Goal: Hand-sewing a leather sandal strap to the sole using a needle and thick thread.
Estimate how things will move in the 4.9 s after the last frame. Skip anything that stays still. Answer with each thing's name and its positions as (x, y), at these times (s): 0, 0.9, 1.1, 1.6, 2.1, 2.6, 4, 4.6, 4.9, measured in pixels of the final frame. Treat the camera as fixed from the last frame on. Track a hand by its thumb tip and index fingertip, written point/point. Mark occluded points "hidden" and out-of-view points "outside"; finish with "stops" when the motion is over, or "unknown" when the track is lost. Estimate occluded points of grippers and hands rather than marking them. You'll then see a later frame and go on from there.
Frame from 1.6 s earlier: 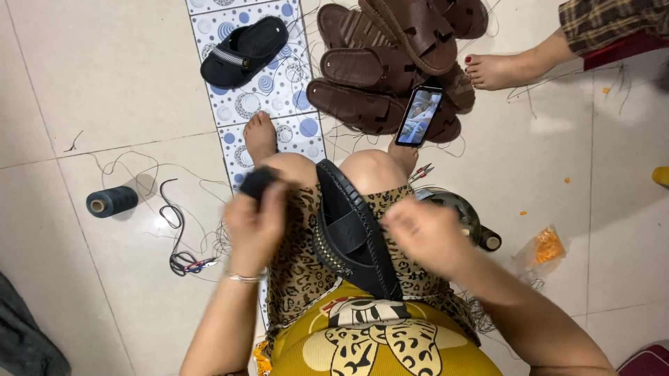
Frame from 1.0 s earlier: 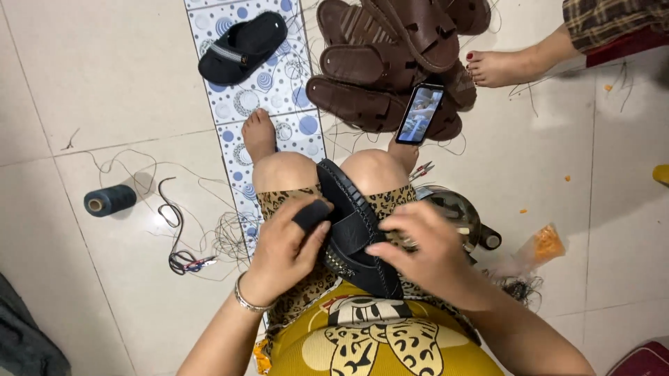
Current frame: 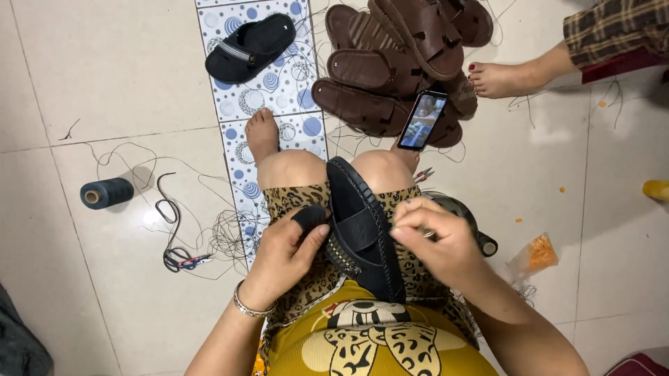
wooden-handled sewing awl: (426, 234) (644, 211) (602, 207) (441, 195) (390, 234) (390, 228) hidden hidden hidden
thick dark sewing thread: hidden hidden hidden (402, 174) (279, 181) hidden hidden hidden hidden
left hand: (323, 226)/(328, 218) (248, 213)/(249, 204) (247, 199)/(269, 204) (207, 129)/(231, 153) (371, 265)/(342, 221) (381, 251)/(355, 235) (298, 195)/(300, 182) (225, 179)/(224, 183) (338, 219)/(322, 229)
right hand: (397, 229)/(395, 238) outside/(657, 172) (506, 204)/(512, 198) (432, 200)/(423, 239) (421, 250)/(394, 221) (383, 244)/(388, 221) (421, 232)/(412, 232) (628, 156)/(639, 158) (477, 201)/(467, 175)

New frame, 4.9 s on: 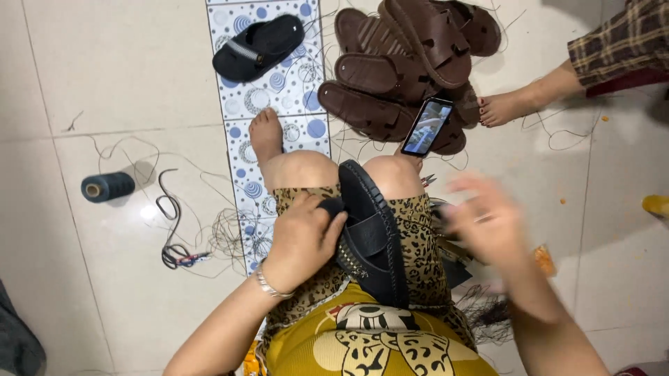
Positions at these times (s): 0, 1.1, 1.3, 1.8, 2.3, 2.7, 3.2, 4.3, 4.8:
wooden-handled sewing awl: hidden hidden hidden (393, 230) (406, 236) hidden hidden hidden hidden
left hand: (344, 221)/(328, 231) (269, 183)/(258, 165) (360, 213)/(367, 175) (374, 207)/(365, 191) (340, 248)/(340, 241) (360, 236)/(355, 234) (324, 188)/(325, 161) (261, 107)/(282, 153) (191, 106)/(205, 125)
right hand: (482, 208)/(473, 182) (444, 243)/(423, 213) (436, 262)/(399, 231) (409, 245)/(409, 224) (407, 246)/(404, 219) (419, 253)/(402, 221) (440, 298)/(462, 303) (407, 258)/(398, 227) (452, 182)/(456, 196)

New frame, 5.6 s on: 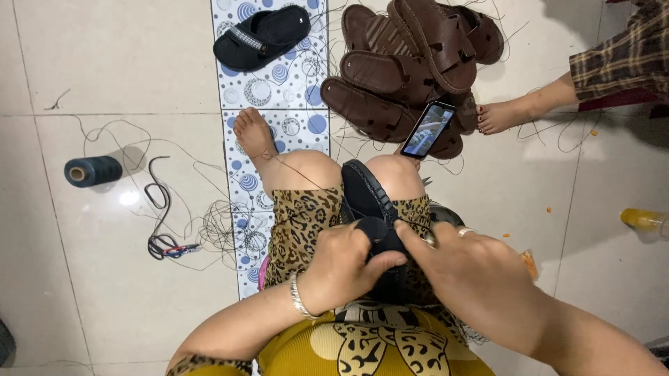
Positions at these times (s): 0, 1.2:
black studded sandal: (374, 221) (378, 240)
left hand: (398, 258)/(378, 246) (369, 223)/(380, 205)
right hand: (438, 254)/(409, 225) (481, 266)/(483, 253)

